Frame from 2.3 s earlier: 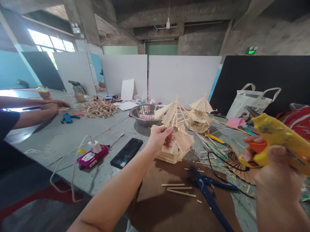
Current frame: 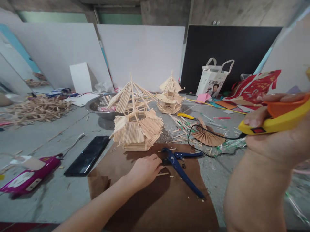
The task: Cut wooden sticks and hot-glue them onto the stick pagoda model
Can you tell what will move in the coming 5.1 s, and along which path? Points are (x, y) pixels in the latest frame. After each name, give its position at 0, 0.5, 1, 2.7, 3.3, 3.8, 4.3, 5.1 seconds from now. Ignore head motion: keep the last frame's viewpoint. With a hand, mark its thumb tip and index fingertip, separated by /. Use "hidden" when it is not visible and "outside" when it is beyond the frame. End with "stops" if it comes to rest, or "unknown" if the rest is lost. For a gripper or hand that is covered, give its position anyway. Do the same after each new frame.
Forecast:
yellow hot glue gun: (291, 116) (221, 112) (210, 127) (212, 138) stops
clear and green chopstick wrapper: hidden hidden hidden hidden hidden (174, 121) (180, 111) (137, 184)
bunch of short wooden sticks: (163, 173) (163, 173) (163, 173) (163, 173) (163, 173) (163, 173) (163, 173) (144, 173)
left hand: (161, 166)/(160, 166) (160, 165)/(163, 164) (159, 162)/(162, 163) (153, 160)/(155, 160) (152, 158)/(155, 159) (152, 159)/(153, 163) (150, 157)/(147, 165) (84, 152)/(109, 156)
right hand: outside/(293, 103) (218, 108)/(220, 112) (212, 120)/(210, 123) (211, 133)/(216, 138) (181, 138)/(179, 138) (177, 127)/(179, 126) (180, 119)/(181, 122) (155, 176)/(152, 173)

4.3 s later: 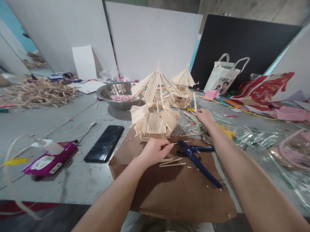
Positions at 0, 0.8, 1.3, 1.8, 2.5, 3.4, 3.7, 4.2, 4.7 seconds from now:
clear and green chopstick wrapper: (195, 104) (155, 177) (151, 171) (196, 127) (209, 149) (202, 150) (191, 151) outside outside
long wooden chopstick: hidden hidden hidden hidden (217, 132) (229, 133) (230, 122) (198, 144) (187, 140)
long wooden chopstick: hidden hidden hidden hidden hidden (233, 135) (228, 128) (195, 138) (191, 145)
bunch of short wooden sticks: (172, 162) (160, 162) (158, 157) (185, 142) stops
left hand: (172, 146)/(168, 153) (116, 136)/(137, 142) (131, 134)/(145, 146) (159, 147)/(162, 153) (182, 152)/(180, 155) (176, 149)/(174, 153) (170, 145)/(167, 148) (174, 148)/(175, 140) (178, 152)/(178, 154)
right hand: (195, 113)/(194, 115) (174, 165)/(169, 162) (169, 152)/(168, 152) (202, 134)/(194, 126) (216, 134)/(208, 136) (255, 131)/(249, 133) (257, 132)/(256, 137) (215, 132)/(213, 131) (200, 139)/(197, 135)

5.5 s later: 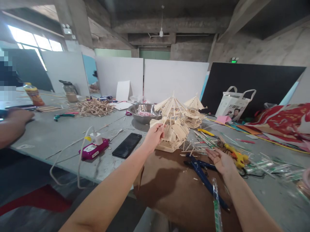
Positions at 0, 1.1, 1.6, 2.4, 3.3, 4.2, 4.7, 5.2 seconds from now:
blue cutting pliers: (200, 170) (200, 170) (200, 170) (200, 170) (200, 170) (202, 168) (208, 148) (200, 153)
long wooden chopstick: (165, 121) (167, 120) (166, 120) (165, 121) (166, 121) (188, 136) (184, 140) (193, 151)
left hand: (164, 127)/(167, 128) (167, 125)/(168, 121) (168, 121)/(168, 118) (168, 120)/(170, 118) (167, 121)/(171, 117) (185, 142)/(188, 140) (183, 144)/(187, 142) (190, 154)/(193, 155)
right hand: (214, 150)/(216, 149) (210, 148)/(210, 147) (209, 149)/(210, 147) (209, 148)/(209, 147) (209, 148)/(209, 147) (204, 177)/(199, 163) (211, 157)/(206, 145) (203, 160)/(197, 148)

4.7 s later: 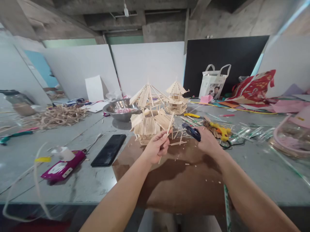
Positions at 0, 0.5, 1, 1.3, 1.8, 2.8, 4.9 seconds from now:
blue cutting pliers: (194, 133) (187, 140) (186, 142) (186, 143) (186, 143) (184, 142) (182, 142)
long wooden chopstick: (168, 131) (179, 142) (179, 143) (179, 142) (179, 140) (179, 138) (177, 138)
left hand: (167, 136)/(171, 133) (176, 146)/(179, 145) (177, 146)/(176, 149) (177, 145)/(175, 149) (176, 144)/(177, 148) (177, 143)/(179, 148) (178, 143)/(176, 147)
right hand: (198, 141)/(192, 131) (191, 147)/(183, 137) (191, 149)/(182, 139) (189, 149)/(182, 140) (188, 150)/(182, 144) (187, 149)/(182, 142) (185, 149)/(183, 143)

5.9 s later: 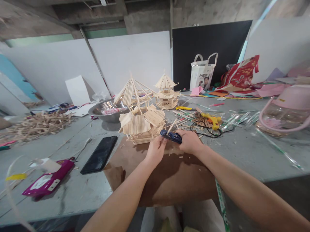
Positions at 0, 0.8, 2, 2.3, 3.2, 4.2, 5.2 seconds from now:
blue cutting pliers: (173, 137) (174, 136) (180, 131) (180, 132) (176, 139) (176, 139) (174, 136)
right hand: (179, 144)/(176, 137) (178, 143)/(176, 137) (181, 137)/(177, 129) (182, 138)/(177, 129) (176, 144)/(173, 137) (178, 145)/(176, 140) (177, 142)/(172, 128)

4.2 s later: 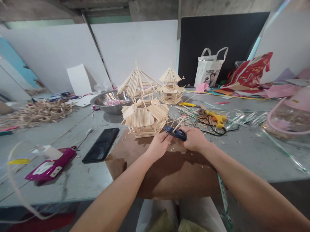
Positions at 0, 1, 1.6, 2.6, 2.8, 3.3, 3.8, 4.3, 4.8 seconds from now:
blue cutting pliers: (178, 134) (176, 131) (187, 122) (182, 129) (178, 130) (181, 129) (192, 121) (198, 125) (198, 124)
long wooden chopstick: (174, 130) (173, 132) (174, 130) (164, 131) (167, 130) (169, 128) (170, 129) stops
left hand: (174, 134)/(173, 142) (171, 136)/(174, 137) (173, 135)/(176, 139) (161, 126)/(170, 136) (168, 131)/(171, 141) (175, 138)/(169, 145) unknown
right hand: (181, 141)/(178, 135) (179, 137)/(175, 123) (187, 128)/(185, 116) (187, 129)/(178, 120) (184, 131)/(174, 124) (194, 120)/(206, 105) (193, 124)/(192, 122) (200, 126)/(200, 126) (199, 124)/(201, 127)

